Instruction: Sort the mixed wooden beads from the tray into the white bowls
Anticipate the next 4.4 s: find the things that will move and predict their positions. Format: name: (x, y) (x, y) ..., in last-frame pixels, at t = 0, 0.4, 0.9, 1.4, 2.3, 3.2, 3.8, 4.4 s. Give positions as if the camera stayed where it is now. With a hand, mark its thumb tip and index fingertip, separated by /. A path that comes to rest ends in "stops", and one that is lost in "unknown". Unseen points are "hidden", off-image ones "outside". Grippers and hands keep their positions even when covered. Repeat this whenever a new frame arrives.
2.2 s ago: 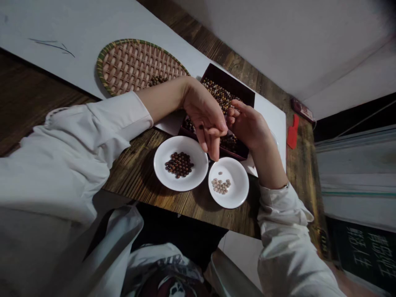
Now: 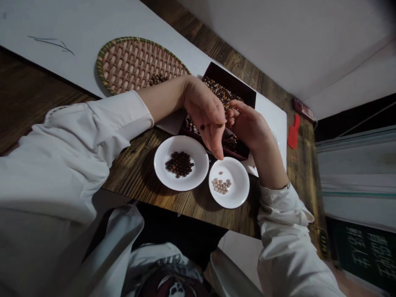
brown wooden bead: (220, 125) (219, 131) (218, 133) (217, 133) hidden hidden hidden hidden
left hand: (215, 128)/(210, 147) (209, 134)/(215, 155) (221, 133)/(217, 146) (216, 136)/(209, 151) (217, 137)/(211, 149) (218, 134)/(217, 146) (233, 131)/(230, 140) (234, 131)/(230, 141)

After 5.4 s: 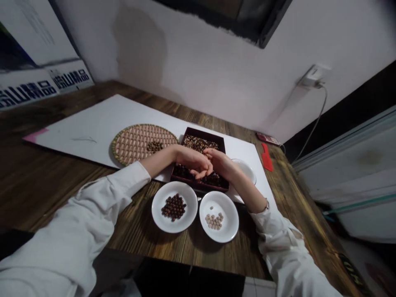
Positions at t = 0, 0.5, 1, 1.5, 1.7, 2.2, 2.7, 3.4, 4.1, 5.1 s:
left hand: (208, 171)/(207, 176) (208, 170)/(205, 176) (207, 169)/(207, 178) (208, 169)/(210, 179) (210, 169)/(212, 181) (211, 172)/(211, 183) (212, 172)/(210, 183) (213, 167)/(202, 179) (207, 168)/(199, 178) (194, 142)/(194, 148)
right hand: (207, 151)/(203, 152) (207, 152)/(203, 153) (207, 152)/(203, 153) (207, 151)/(203, 152) (206, 152)/(203, 153) (205, 154)/(202, 153) (203, 154)/(201, 156) (200, 156)/(200, 160) unknown

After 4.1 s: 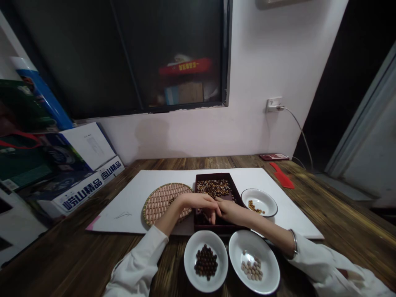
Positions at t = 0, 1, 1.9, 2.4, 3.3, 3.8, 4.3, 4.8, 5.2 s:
left hand: (221, 208)/(219, 221) (205, 187)/(207, 192) (194, 185)/(196, 185) (193, 186)/(195, 188) (192, 187)/(193, 189) (193, 186)/(194, 187) stops

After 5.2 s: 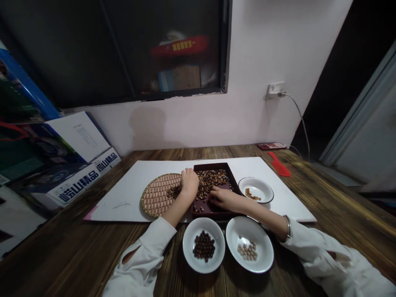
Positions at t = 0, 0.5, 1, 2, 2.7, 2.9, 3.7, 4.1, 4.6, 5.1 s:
left hand: (193, 176)/(192, 175) (193, 176)/(192, 175) (203, 180)/(203, 176) (203, 183)/(204, 184) (202, 182)/(203, 184) (202, 183)/(204, 184) (207, 183)/(208, 183) (207, 185)/(208, 185) stops

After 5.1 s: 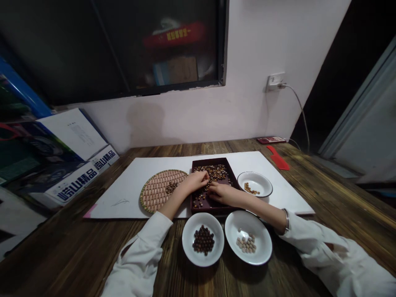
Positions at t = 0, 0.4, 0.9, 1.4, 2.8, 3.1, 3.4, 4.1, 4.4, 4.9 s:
right hand: (210, 197)/(210, 197) (210, 197)/(210, 197) (210, 196)/(211, 197) (209, 195)/(210, 195) (209, 184)/(210, 183) (210, 184)/(211, 184) (211, 184)/(211, 184) (211, 184)/(211, 184) (210, 184)/(210, 184) (209, 186)/(207, 185)

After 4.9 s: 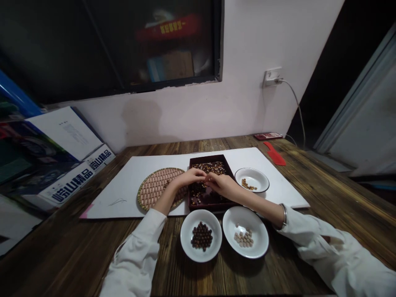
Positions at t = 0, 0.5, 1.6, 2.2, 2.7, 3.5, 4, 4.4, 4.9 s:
pale wooden bead: hidden hidden hidden (215, 194) (225, 188) (244, 213) (239, 225) hidden hidden
right hand: (207, 183)/(205, 183) (206, 195)/(204, 195) (213, 208)/(209, 209) (223, 190)/(221, 195) (229, 187)/(226, 192) (249, 211)/(242, 213) (244, 224)/(239, 222) (240, 230)/(234, 229) (239, 232)/(234, 234)

